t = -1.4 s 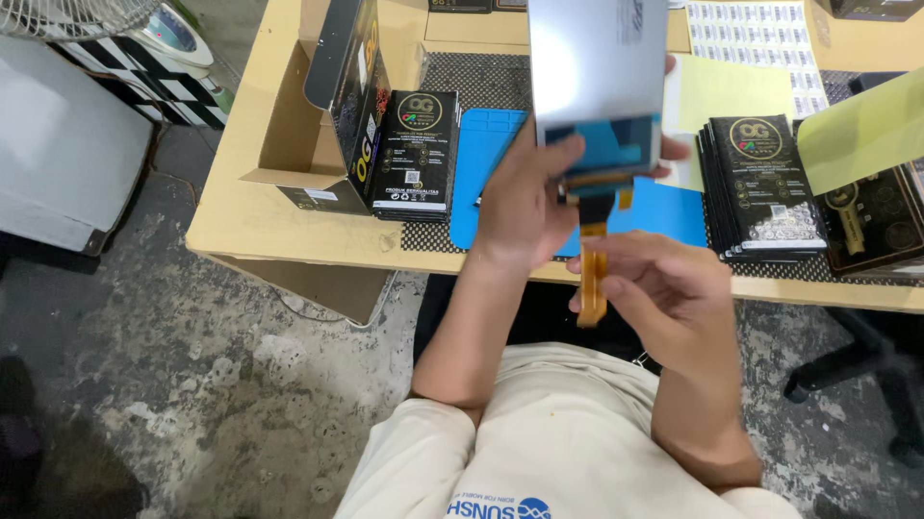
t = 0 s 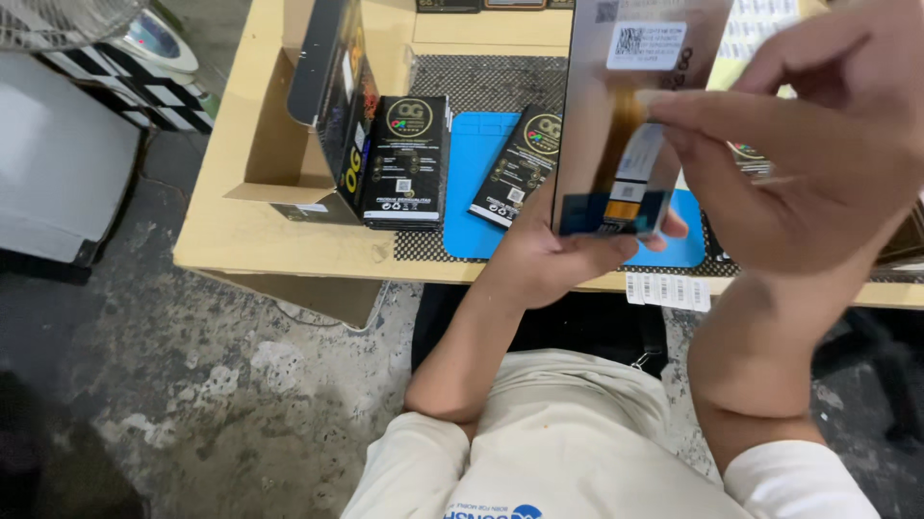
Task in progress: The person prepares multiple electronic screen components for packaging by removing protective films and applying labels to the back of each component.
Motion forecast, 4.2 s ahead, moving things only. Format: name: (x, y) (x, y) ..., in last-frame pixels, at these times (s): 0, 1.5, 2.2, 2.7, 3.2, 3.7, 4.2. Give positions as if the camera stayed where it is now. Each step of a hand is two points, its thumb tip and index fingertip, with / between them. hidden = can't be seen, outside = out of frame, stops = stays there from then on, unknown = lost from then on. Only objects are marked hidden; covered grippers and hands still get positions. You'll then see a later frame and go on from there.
phone screen panel with orange flex cable: (632, 108) (630, 122) (637, 109) (676, 123) (704, 124) (717, 197) (678, 210)
left hand: (641, 240)/(662, 215) (643, 235)/(633, 192) (642, 213)/(623, 133) (659, 237)/(657, 129) (646, 251)/(666, 141) (626, 294)/(682, 188) (586, 300)/(617, 289)
right hand: (696, 95)/(665, 94) (664, 214)/(664, 233) (621, 236)/(764, 136) (686, 275)/(694, 236) (674, 285)/(660, 263) (763, 230)/(761, 194) (729, 244)/(758, 154)

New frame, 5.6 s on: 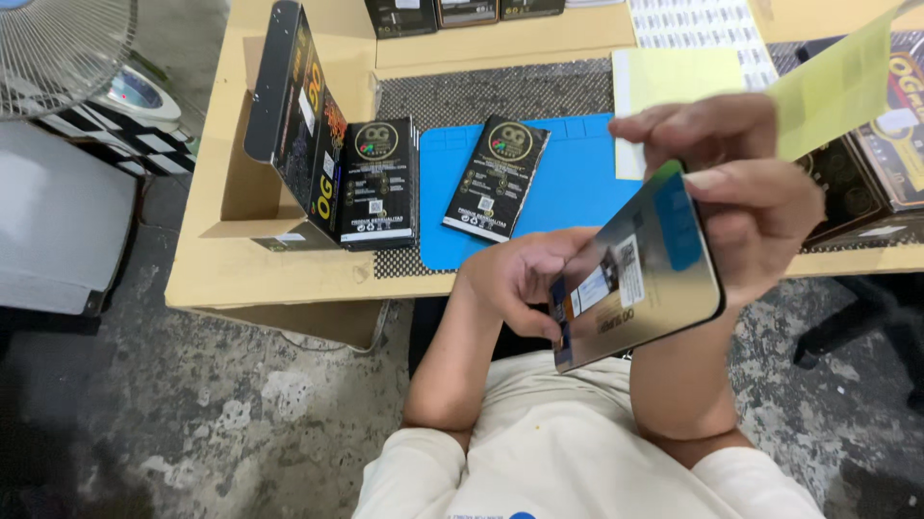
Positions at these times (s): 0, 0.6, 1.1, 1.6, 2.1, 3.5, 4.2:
phone screen panel with orange flex cable: (638, 271) (632, 232) (641, 126) (640, 140) (740, 136) (597, 120) (521, 120)
left hand: (558, 338)/(587, 298) (555, 323)/(611, 226) (582, 269)/(559, 166) (598, 265)/(570, 146) (611, 255)/(620, 222) (585, 225)/(569, 161) (533, 265)/(475, 141)
right hand: (730, 221)/(694, 182) (675, 183)/(694, 99) (738, 215)/(635, 166) (603, 206)/(623, 153) (720, 161)/(729, 117) (589, 176)/(602, 144) (548, 297)/(559, 243)

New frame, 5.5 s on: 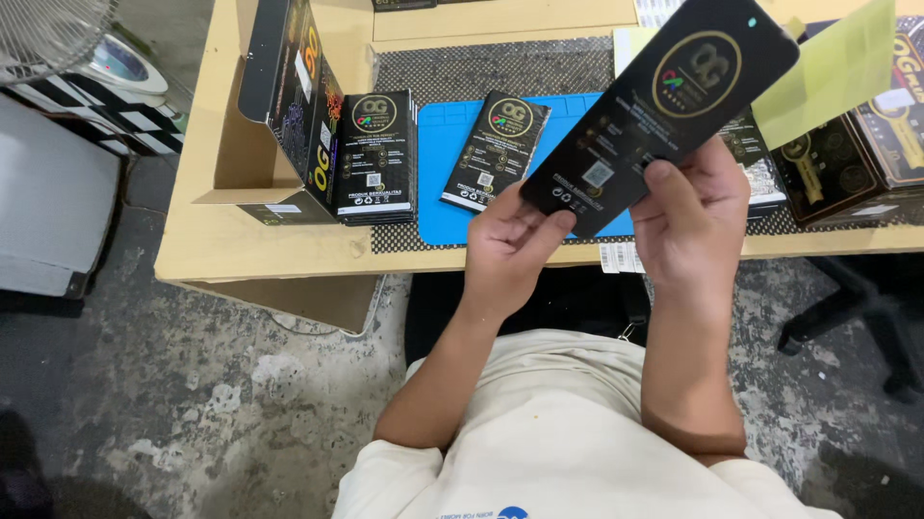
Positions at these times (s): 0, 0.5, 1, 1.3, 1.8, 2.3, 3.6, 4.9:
phone screen panel with orange flex cable: (661, 115) (656, 157) (651, 132) (594, 125) (594, 117) (638, 125) (639, 160) (641, 98)
clear printed protective film: (661, 115) (656, 157) (651, 132) (588, 156) (584, 189) (628, 224) (602, 265) (591, 241)
left hand: (571, 222)/(558, 181) (537, 235)/(530, 210) (555, 233)/(544, 195) (520, 223)/(508, 179) (493, 188)/(486, 119) (511, 180)/(506, 101) (475, 207)/(464, 118) (440, 153)/(423, 54)
right hand: (651, 165)/(660, 132) (798, 126)/(795, 116) (757, 106)/(766, 109) (626, 183)/(623, 199) (675, 221)/(675, 218) (750, 221)/(748, 211) (741, 260)/(746, 252) (770, 230)/(769, 232)

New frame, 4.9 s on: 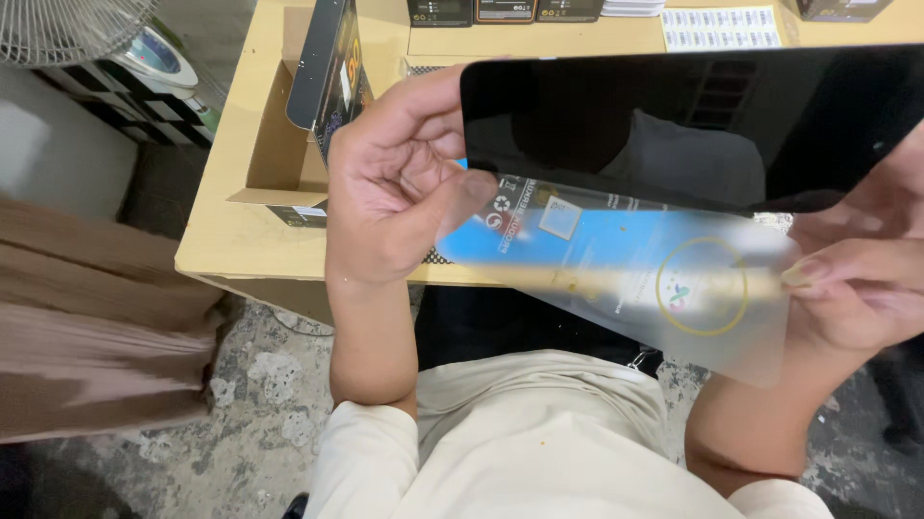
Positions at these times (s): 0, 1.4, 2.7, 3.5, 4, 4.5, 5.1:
phone screen panel with orange flex cable: (690, 133) (631, 162) (656, 167) (688, 161) (674, 188) (682, 158) (703, 156)
clear printed protective film: (628, 267) (631, 166) (656, 160) (688, 144) (682, 169) (683, 132) (703, 121)
left hand: (492, 170)/(488, 76) (503, 176)/(525, 82) (524, 153)/(539, 129) (483, 139)/(491, 115) (449, 156)/(458, 113) (499, 150)/(507, 115) (535, 157)/(542, 136)
right hand: (803, 270)/(801, 271) (753, 198)/(759, 196) (803, 129)/(803, 130) unknown

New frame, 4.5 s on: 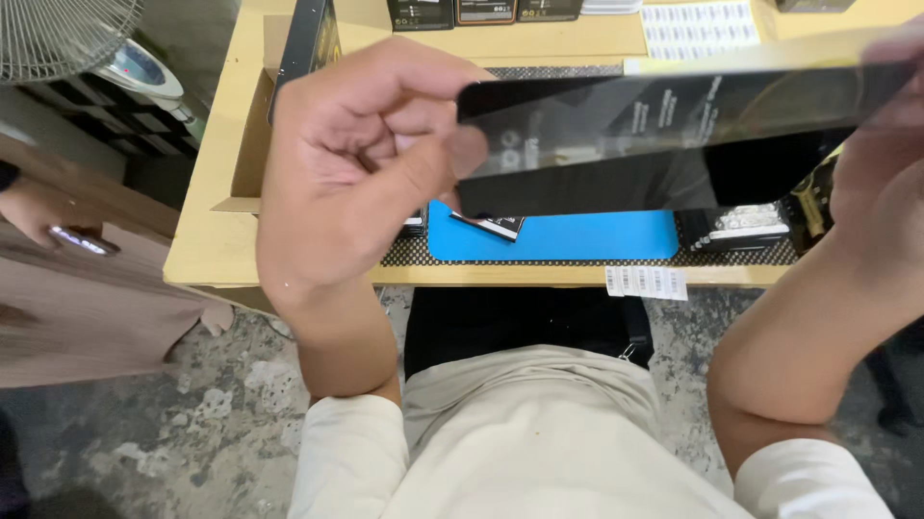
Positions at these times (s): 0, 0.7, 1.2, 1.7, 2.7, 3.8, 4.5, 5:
phone screen panel with orange flex cable: (671, 141) (692, 139) (691, 147) (674, 141) (650, 128) (610, 79) (578, 58) (628, 70)
clear printed protective film: (671, 115) (691, 104) (691, 116) (680, 104) (650, 128) (610, 79) (578, 58) (628, 70)
left hand: (484, 135)/(491, 98) (521, 138)/(528, 117) (519, 147)/(531, 115) (507, 123)/(522, 101) (517, 92)/(522, 86) (538, 182)/(503, 148) (573, 167)/(533, 114) (597, 184)/(562, 128)
right hand: outside/(881, 75) outside/(871, 58) outside/(879, 63) outside/(899, 37) (864, 248)/(809, 218) (658, 147)/(637, 85) (581, 159)/(579, 113) (609, 137)/(602, 122)

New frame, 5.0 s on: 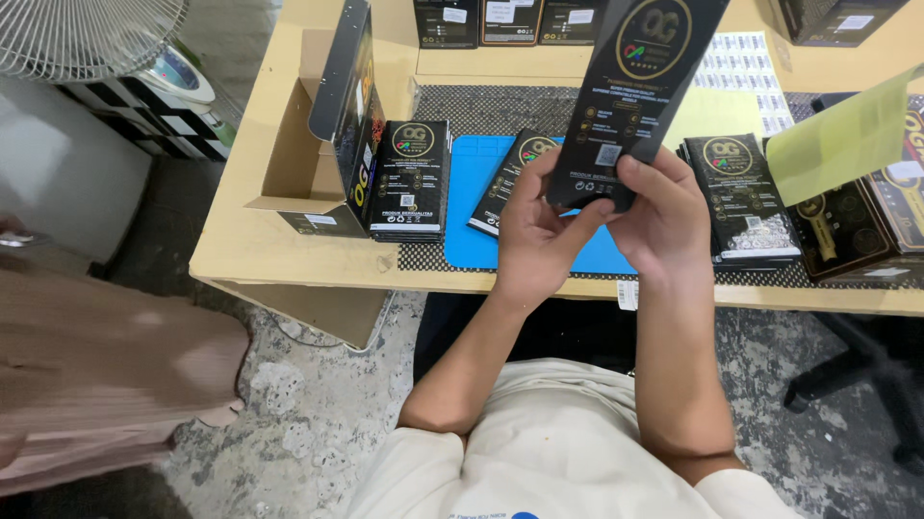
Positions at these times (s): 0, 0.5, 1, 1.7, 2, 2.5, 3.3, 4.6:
phone screen panel with orange flex cable: (635, 98) (620, 102) (617, 99) (560, 131) (551, 148) (569, 188) stops
small white barcode label: hidden hidden hidden hidden hidden (695, 302) (691, 302) (568, 199)
left hand: (603, 203)/(571, 149) (597, 202)/(564, 151) (598, 203)/(569, 154) (556, 169)/(563, 135) (549, 198)/(548, 141) (547, 276)/(572, 192) (548, 277)/(574, 202) (560, 268)/(567, 183)
right hand: (616, 159)/(609, 145) (640, 135)/(602, 134) (609, 175)/(611, 142) (549, 219)/(586, 154) (559, 258)/(595, 194) (698, 330)/(708, 294) (712, 320)/(700, 309) (561, 199)/(572, 180)

